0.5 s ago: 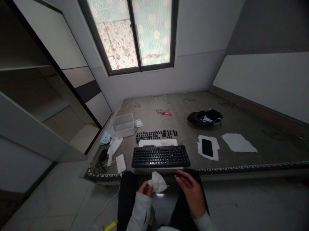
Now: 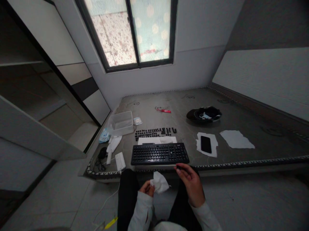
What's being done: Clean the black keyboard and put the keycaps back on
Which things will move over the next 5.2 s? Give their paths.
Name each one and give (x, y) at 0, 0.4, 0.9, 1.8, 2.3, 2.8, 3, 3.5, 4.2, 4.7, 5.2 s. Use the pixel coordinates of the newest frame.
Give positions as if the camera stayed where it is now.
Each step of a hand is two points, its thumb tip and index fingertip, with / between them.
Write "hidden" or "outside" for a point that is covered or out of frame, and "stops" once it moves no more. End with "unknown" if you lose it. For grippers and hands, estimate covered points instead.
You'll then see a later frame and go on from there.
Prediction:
small black keycap: (177, 167) (181, 168) (181, 153) (179, 150) stops
right hand: (178, 170)/(178, 165) (181, 171)/(181, 168) (180, 153)/(180, 153) (179, 149)/(179, 150) stops

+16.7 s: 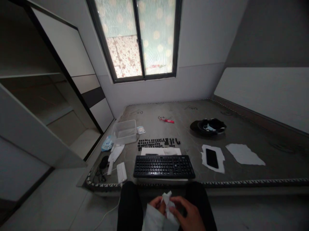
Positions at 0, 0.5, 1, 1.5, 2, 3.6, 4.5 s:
white cleaning wipe: (168, 205) (170, 205) (174, 208) (171, 207) (171, 207) (159, 209) (159, 210)
small black keycap: hidden (173, 202) hidden hidden hidden (191, 168) (186, 166)
left hand: (166, 200)/(168, 203) (165, 198)/(167, 204) (171, 201)/(170, 202) (168, 198)/(168, 204) (167, 198)/(169, 207) (155, 198)/(156, 207) (155, 199)/(155, 208)
right hand: (170, 209)/(169, 203) (174, 204)/(173, 203) (174, 206)/(170, 201) (172, 205)/(171, 205) (170, 204)/(169, 203) (191, 170)/(190, 169) (185, 165)/(186, 166)

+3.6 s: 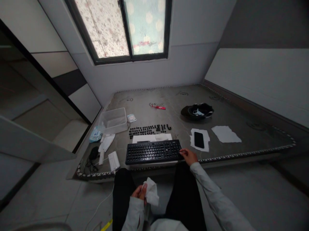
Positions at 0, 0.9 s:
right hand: (180, 153)/(180, 152) (175, 149)/(176, 149)

